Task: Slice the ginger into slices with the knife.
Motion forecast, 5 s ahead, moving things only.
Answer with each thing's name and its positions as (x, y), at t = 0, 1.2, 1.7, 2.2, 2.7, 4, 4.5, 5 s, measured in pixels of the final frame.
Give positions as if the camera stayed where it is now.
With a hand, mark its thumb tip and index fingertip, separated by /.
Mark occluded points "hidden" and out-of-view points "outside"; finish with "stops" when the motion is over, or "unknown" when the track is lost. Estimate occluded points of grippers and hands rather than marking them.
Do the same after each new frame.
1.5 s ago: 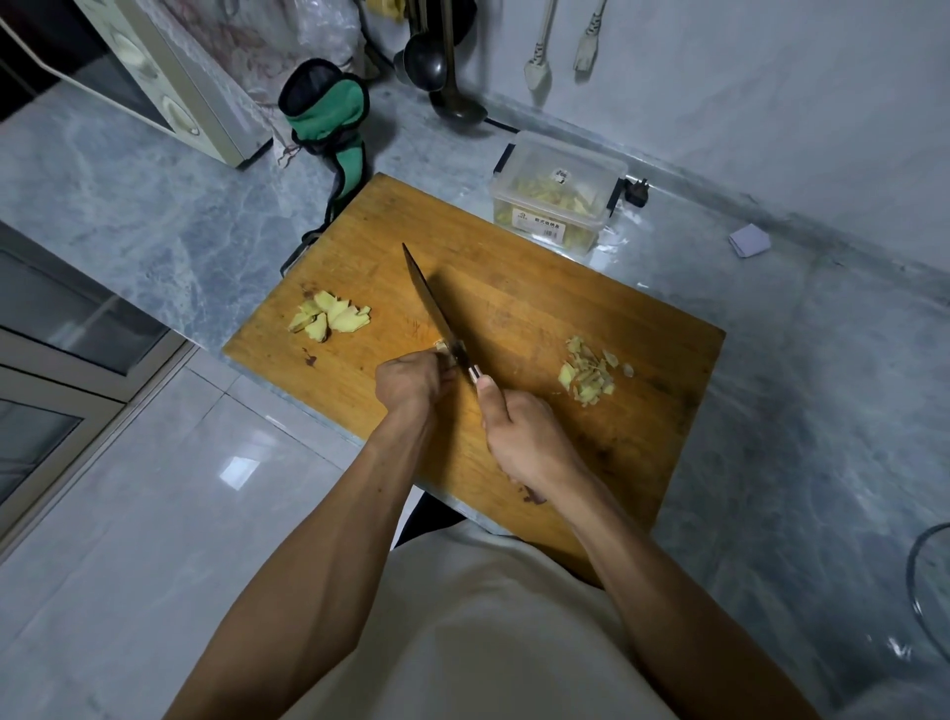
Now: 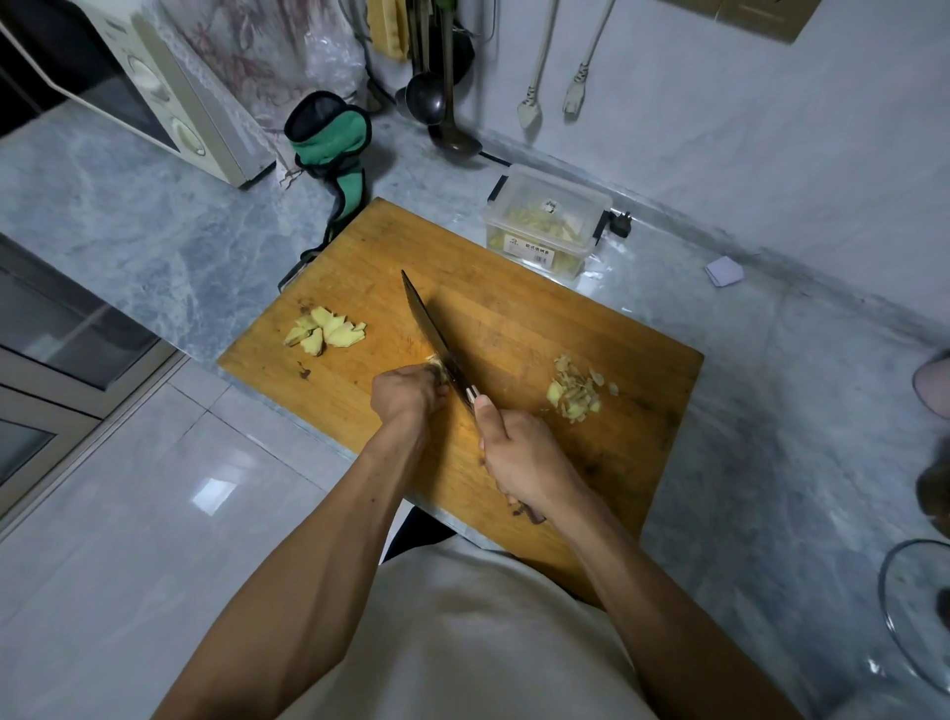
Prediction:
right hand: (480, 391)/(484, 457) (470, 378)/(475, 444) (474, 396)/(482, 461) (474, 401)/(484, 466) (462, 384)/(471, 451) (462, 381)/(474, 448) (473, 391)/(480, 453) (471, 394)/(479, 464)

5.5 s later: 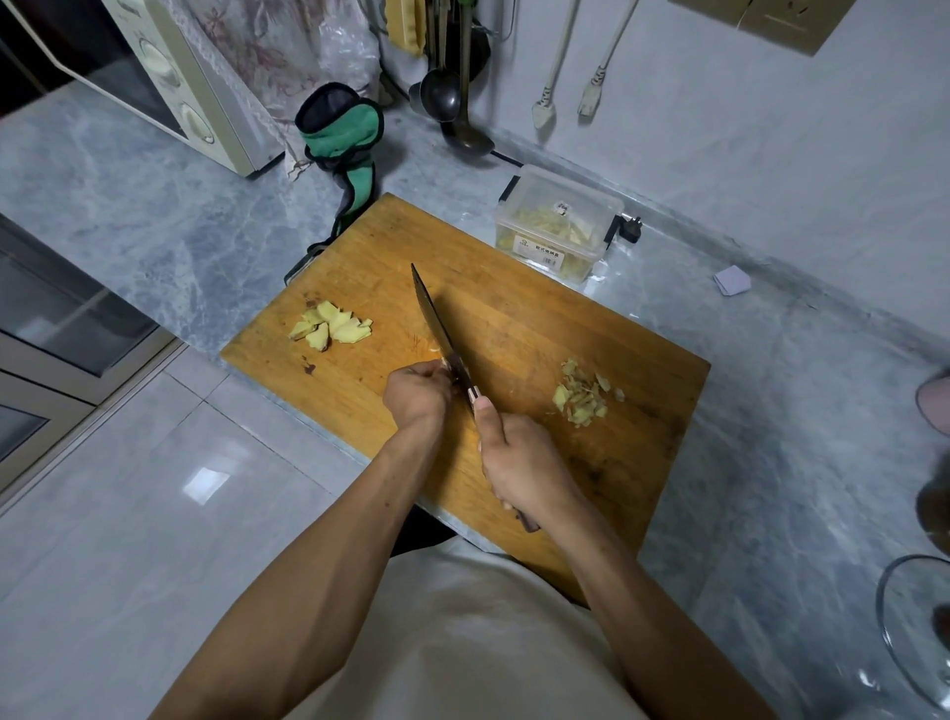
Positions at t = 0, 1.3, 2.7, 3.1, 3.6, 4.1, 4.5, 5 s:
kitchen knife: (454, 361) (455, 364) (452, 352) (467, 357) (459, 402) (469, 405) (518, 361) (509, 343)
left hand: (434, 372)/(445, 365) (434, 380)/(447, 367) (433, 379)/(451, 367) (414, 378)/(429, 374) (411, 369)/(410, 350) (437, 337)/(438, 344) (420, 368)/(422, 370) (477, 388)/(488, 377)
right hand: (481, 394)/(488, 465) (482, 400)/(491, 472) (474, 381)/(477, 450) (496, 376)/(499, 431) (468, 444)/(503, 430) (485, 456)/(522, 435) (527, 403)/(563, 429) (524, 372)/(553, 423)

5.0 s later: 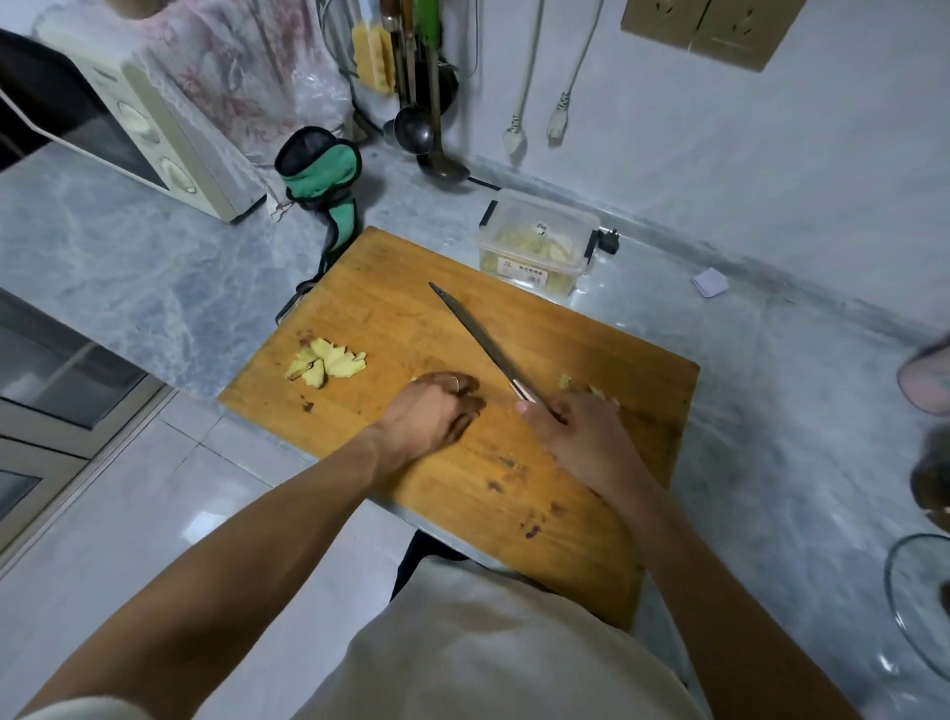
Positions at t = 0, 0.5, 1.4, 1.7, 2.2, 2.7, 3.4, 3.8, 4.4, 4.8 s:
kitchen knife: (502, 365) (464, 349) (410, 335) (409, 349) (410, 355) (445, 357) (472, 363) stops
thin ginger slice: hidden hidden hidden hidden hidden (360, 370) (411, 400) stops
thin ginger slice: hidden hidden hidden hidden hidden hidden hidden (396, 393) (411, 405) (415, 407)
left hand: (475, 410)/(484, 398) (363, 388)/(373, 373) (315, 391)/(320, 379) (300, 406)/(312, 391) (331, 376)/(325, 369) (364, 385)/(370, 380) (414, 410)/(421, 399) (396, 402)/(398, 400) (409, 405)/(420, 403) (411, 406)/(413, 407)
right hand: (520, 393)/(552, 439) (481, 382)/(503, 431) (432, 363)/(453, 414) (432, 375)/(454, 422) (429, 383)/(449, 427) (460, 390)/(478, 440) (489, 397)/(499, 444) stops

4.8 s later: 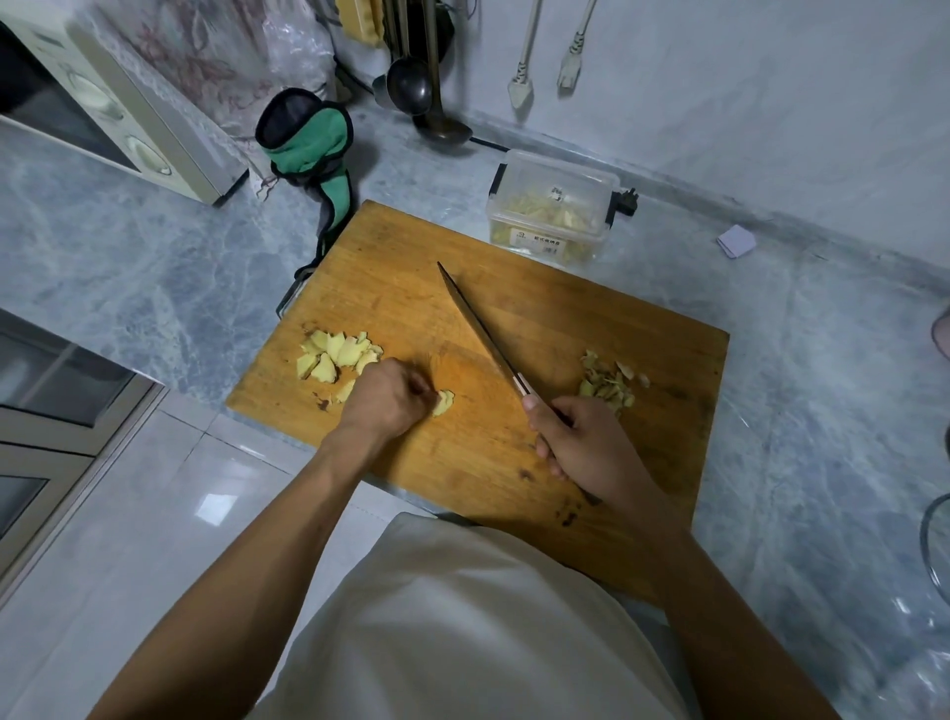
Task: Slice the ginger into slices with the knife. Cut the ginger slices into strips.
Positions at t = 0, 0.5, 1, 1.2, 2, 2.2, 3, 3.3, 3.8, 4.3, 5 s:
kitchen knife: (502, 359) (494, 349) (478, 360) (477, 361) (475, 362) (474, 364) (483, 363) (503, 374) (511, 388) (501, 412) (506, 408)
thin ginger slice: (444, 402) (444, 402) (444, 402) (444, 402) (444, 402) (444, 402) (444, 402) (444, 402) (463, 407) (481, 411) (503, 420)
thin ginger slice: (441, 402) (450, 406) (450, 406) (450, 406) (450, 406) (450, 406) (450, 406) (450, 406) (459, 402) (470, 403) (484, 408)
thin ginger slice: hidden hidden hidden hidden (349, 360) (352, 362) (368, 372) (442, 402) (456, 401) (464, 399) (477, 403)
left hand: (433, 398)/(434, 398) (388, 387)/(403, 376) (364, 363)/(354, 349) (369, 361)/(358, 349) (355, 375)/(336, 323) (355, 370)/(358, 346) (369, 387)/(367, 373) (437, 403)/(437, 396) (459, 407)/(445, 410) (461, 404)/(466, 419) (471, 425)/(472, 409)
right hand: (526, 396)/(536, 440) (519, 387)/(530, 434) (505, 397)/(518, 442) (504, 398)/(519, 441) (501, 402)/(517, 443) (500, 402)/(518, 445) (511, 400)/(522, 446) (531, 409)/(541, 458) (538, 425)/(548, 472) (536, 441)/(549, 479) (543, 415)/(558, 467)

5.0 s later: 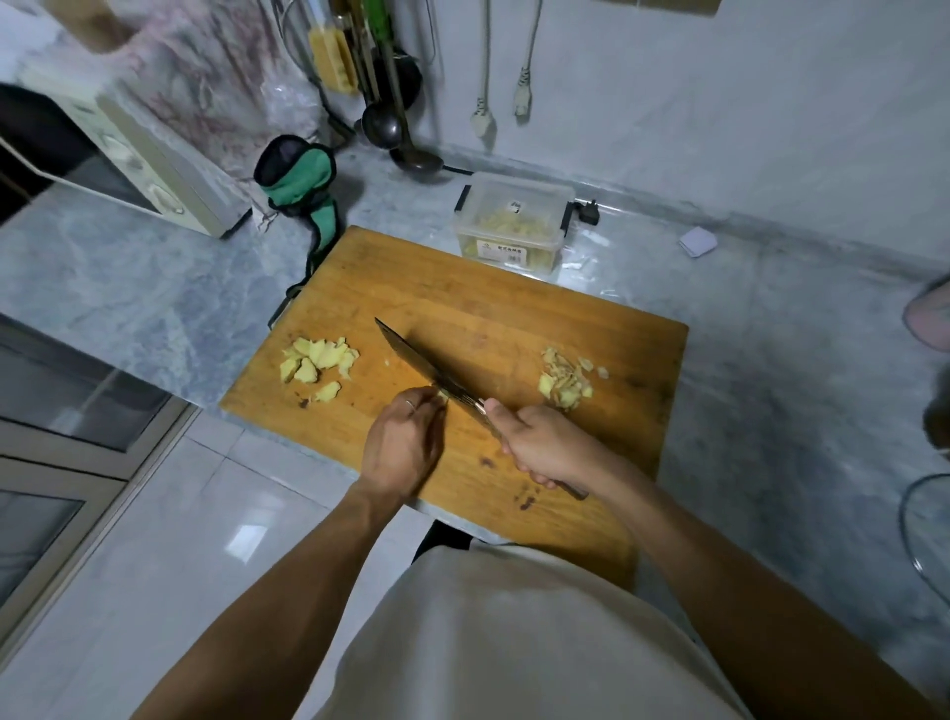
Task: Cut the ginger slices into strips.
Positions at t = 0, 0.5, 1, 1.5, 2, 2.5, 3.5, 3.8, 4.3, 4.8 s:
kitchen knife: (453, 390) (452, 385) (438, 400) (436, 395) (433, 395) (432, 394) (423, 394) stops
left hand: (435, 416)/(437, 403) (429, 414)/(432, 400) (426, 418)/(437, 402) (430, 414)/(435, 409) (434, 412)/(437, 406) (437, 410)/(435, 410) (436, 409)/(431, 416) (433, 420)/(427, 421) stops
right hand: (486, 396)/(505, 446) (485, 390)/(512, 444) (469, 412)/(505, 465) (469, 410)/(499, 465) (466, 410)/(494, 464) (465, 411)/(499, 469) (455, 411)/(493, 466) (447, 409)/(481, 458) (451, 413)/(487, 464) (442, 414)/(478, 463)

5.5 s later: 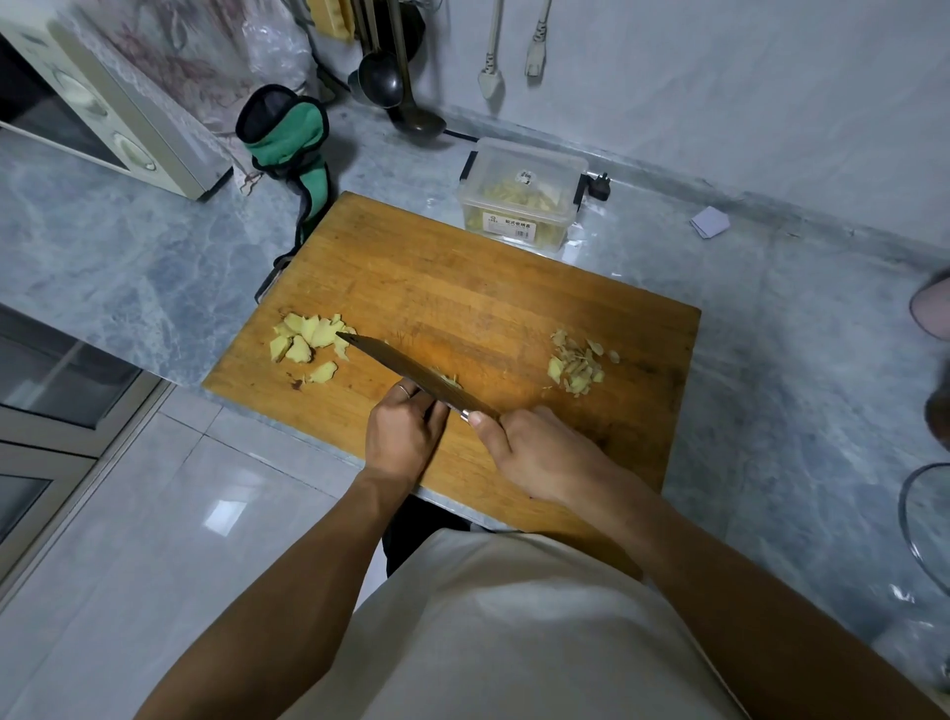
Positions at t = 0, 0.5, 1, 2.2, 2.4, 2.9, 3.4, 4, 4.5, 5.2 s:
left hand: (440, 400)/(433, 400) (435, 408)/(428, 412) (439, 399)/(429, 404) (434, 408)/(424, 414) stops

